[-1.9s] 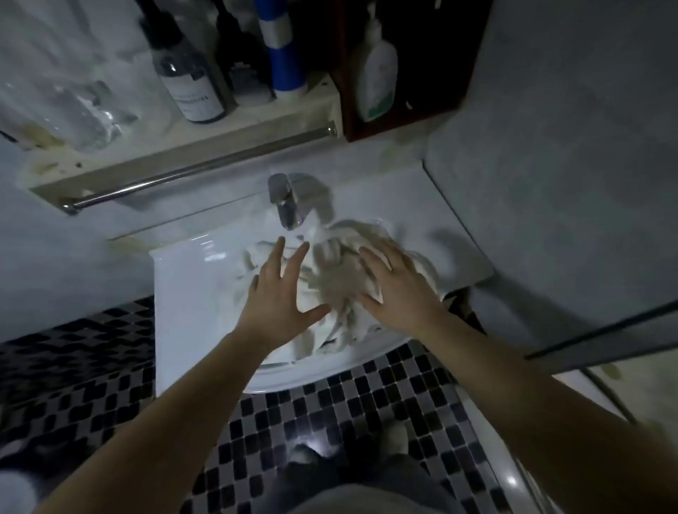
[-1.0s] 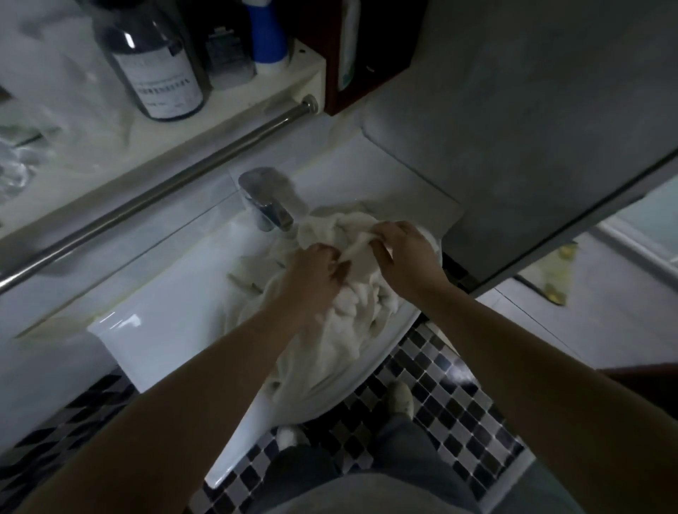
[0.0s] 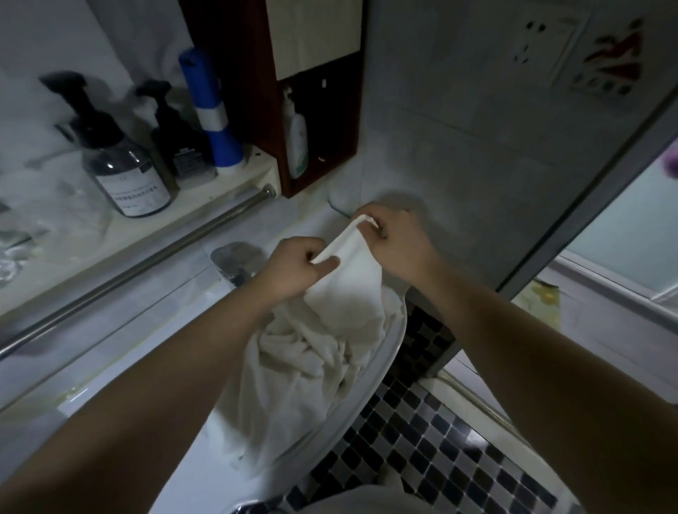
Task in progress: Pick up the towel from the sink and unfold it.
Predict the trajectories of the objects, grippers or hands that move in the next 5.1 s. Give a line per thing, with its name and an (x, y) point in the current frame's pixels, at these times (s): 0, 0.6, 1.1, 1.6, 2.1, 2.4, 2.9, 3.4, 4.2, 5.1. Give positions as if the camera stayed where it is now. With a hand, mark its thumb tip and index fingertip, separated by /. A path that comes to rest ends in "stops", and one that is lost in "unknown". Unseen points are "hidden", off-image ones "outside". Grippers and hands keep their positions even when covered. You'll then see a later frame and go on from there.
white towel with gold lettering: (316, 344) (318, 355) (311, 375) (306, 356) (303, 366) (302, 343) (297, 366) (299, 340) (298, 338) (290, 359)
left hand: (337, 258)/(318, 266) (329, 267)/(321, 269) (330, 321)/(317, 323) (252, 290)/(266, 281) (293, 295)/(303, 284) (225, 300)/(229, 287) (295, 255)/(301, 255) (204, 303)/(222, 298) (234, 278)/(239, 265) (262, 264)/(266, 250)
right hand: (367, 219)/(353, 221) (349, 264)/(342, 252) (345, 295)/(346, 288) (368, 273)/(370, 255) (328, 273)/(329, 272) (382, 218)/(382, 217) (295, 290)/(288, 257) (354, 223)/(351, 212) (348, 219)/(341, 212) (304, 252)/(301, 256)

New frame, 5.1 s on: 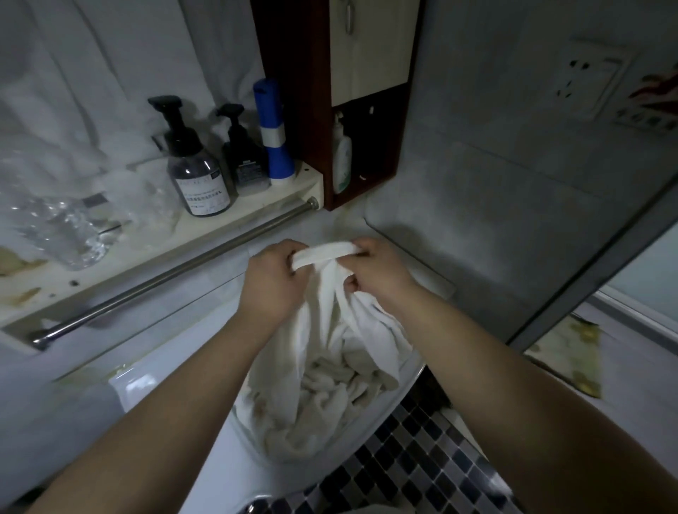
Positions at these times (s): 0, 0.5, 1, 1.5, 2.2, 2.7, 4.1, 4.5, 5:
white towel with gold lettering: (321, 355) (324, 347) (327, 369) (326, 360) (323, 359) (329, 362) (337, 364) (336, 363) (339, 351)
left hand: (303, 266)/(308, 253) (274, 250)/(273, 251) (302, 304)/(300, 304) (306, 322)/(301, 320) (290, 329)/(293, 327) (337, 265)/(344, 255) (370, 255)/(371, 246) (367, 256)/(370, 247) (373, 243)/(360, 265)
right hand: (342, 259)/(339, 262) (386, 246)/(376, 236) (360, 257)/(358, 254) (350, 301)/(345, 294) (360, 327)/(357, 321) (358, 255)/(361, 245) (374, 252)/(375, 241) (368, 254)/(366, 241) (384, 232)/(373, 222)

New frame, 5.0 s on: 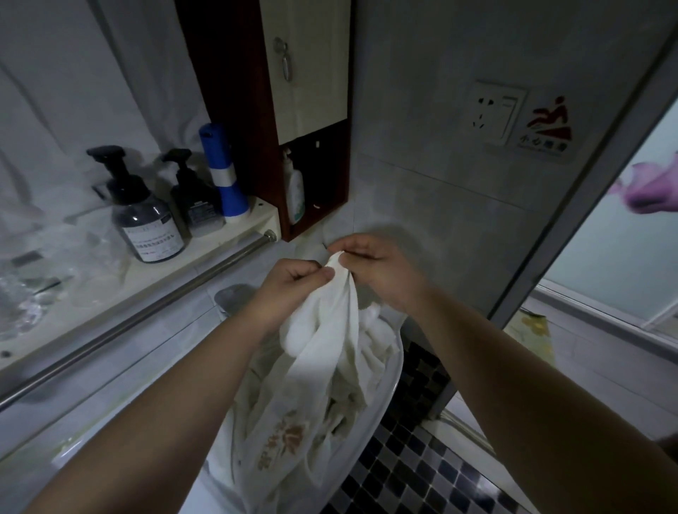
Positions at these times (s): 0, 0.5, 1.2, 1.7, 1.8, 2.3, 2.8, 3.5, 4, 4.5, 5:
left hand: (333, 271)/(323, 293) (295, 290)/(287, 309) (282, 279)/(272, 297) (277, 293)/(261, 318) (280, 299)/(268, 319) (282, 316)/(270, 328) (316, 316)/(311, 327) (336, 322)/(329, 337) (306, 308)/(299, 322) (261, 297)/(258, 310) (269, 306)/(263, 322)
right hand: (342, 258)/(330, 250) (395, 223)/(386, 214) (407, 221)/(399, 210) (400, 225)/(392, 215) (400, 228)/(392, 218) (393, 235)/(386, 224) (374, 247)/(371, 243) (390, 257)/(394, 246) (397, 241)/(397, 233) (406, 239)/(399, 230) (397, 230)/(387, 224)

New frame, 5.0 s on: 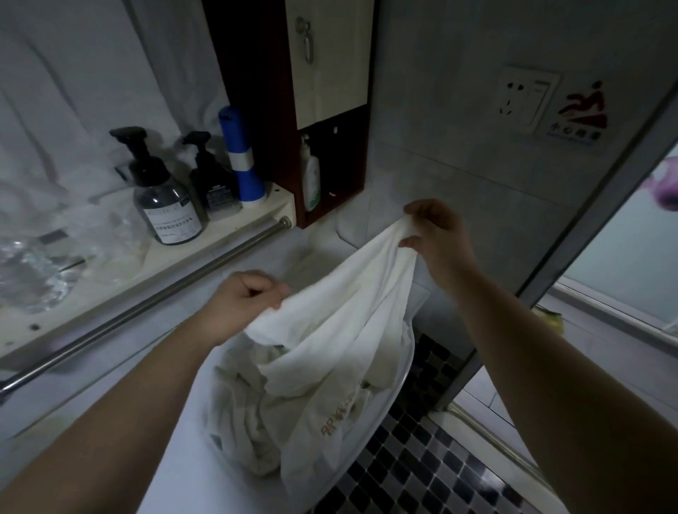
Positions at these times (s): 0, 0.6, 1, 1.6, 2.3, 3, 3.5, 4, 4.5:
white towel with gold lettering: (323, 366) (323, 367) (326, 366) (329, 361) (319, 360) (318, 361) (316, 379) (317, 355) (321, 355)
left hand: (284, 291)/(278, 307) (283, 299)/(298, 302) (312, 309)/(310, 294) (292, 298)/(292, 298) (275, 293)/(269, 295) (275, 253)/(275, 271) (330, 264)/(338, 259) (308, 251)/(321, 242) (304, 269)/(283, 291)
right hand: (415, 220)/(406, 213) (397, 214)/(391, 210) (400, 212)/(395, 206) (423, 214)/(414, 205) (413, 215)/(405, 205) (411, 220)/(405, 205) (343, 274)/(336, 273) (354, 221)/(350, 219) (384, 209)/(380, 208)

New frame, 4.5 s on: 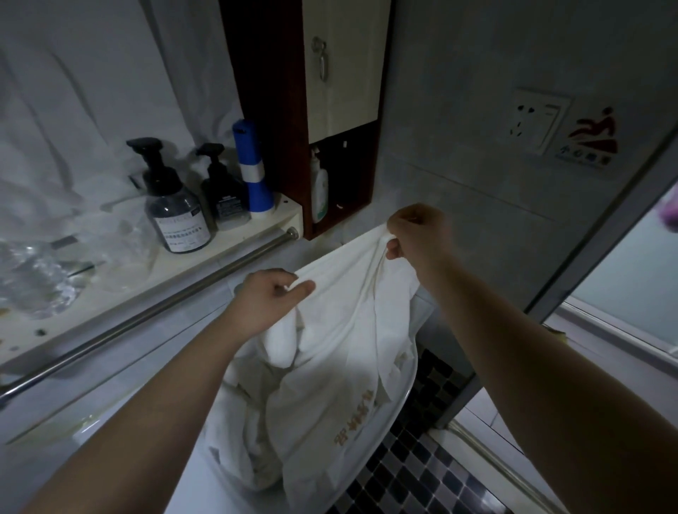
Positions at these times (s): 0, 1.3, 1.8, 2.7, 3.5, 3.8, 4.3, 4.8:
white towel with gold lettering: (325, 371) (324, 377) (324, 376) (314, 394) (319, 389) (318, 382) stops
left hand: (311, 282)/(290, 304) (295, 298)/(300, 291) (291, 289)/(292, 292) (307, 285)/(319, 290) (314, 284)/(320, 272) (270, 298)/(287, 280) (274, 290)/(288, 288) (266, 266)/(271, 285)
right hand: (393, 226)/(389, 225) (392, 235)/(388, 233) (392, 239)/(383, 236) (335, 298)/(329, 294) (341, 272)/(340, 267) (362, 262)/(366, 260) (368, 256)/(370, 256) (378, 257)/(382, 247)

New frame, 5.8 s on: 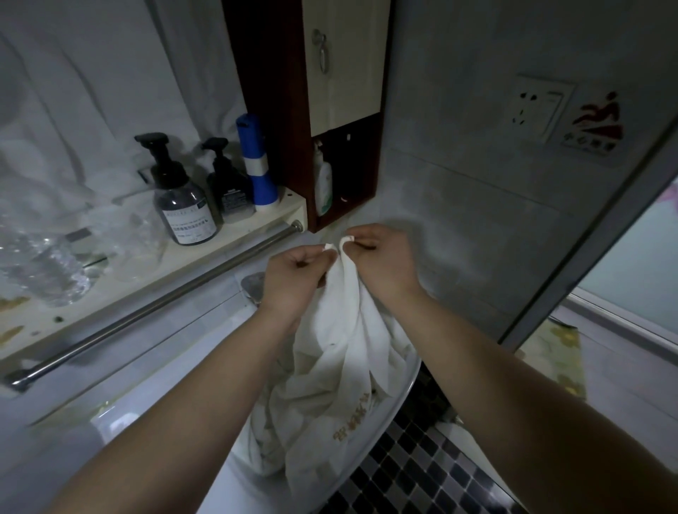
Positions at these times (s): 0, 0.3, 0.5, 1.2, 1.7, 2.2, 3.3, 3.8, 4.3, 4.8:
white towel with gold lettering: (326, 376) (325, 377) (325, 377) (328, 364) (334, 363) (332, 365) (333, 368) (323, 386) (321, 387) (316, 377)
left hand: (331, 252)/(330, 248) (326, 249)/(328, 246) (323, 257)/(333, 246) (329, 255)/(334, 249) (283, 281)/(270, 284) (280, 297)/(280, 292) (266, 309)/(278, 310) (261, 318)/(257, 338) (262, 359)/(260, 350) (256, 367)/(250, 365)
right hand: (346, 241)/(346, 231) (338, 246)/(336, 235) (331, 248)/(331, 236) (361, 223)/(352, 212) (418, 229)/(412, 211) (403, 234)/(398, 219) (420, 240)/(411, 223) (416, 259)/(405, 250) (381, 293)/(372, 292) (332, 311)/(343, 310)

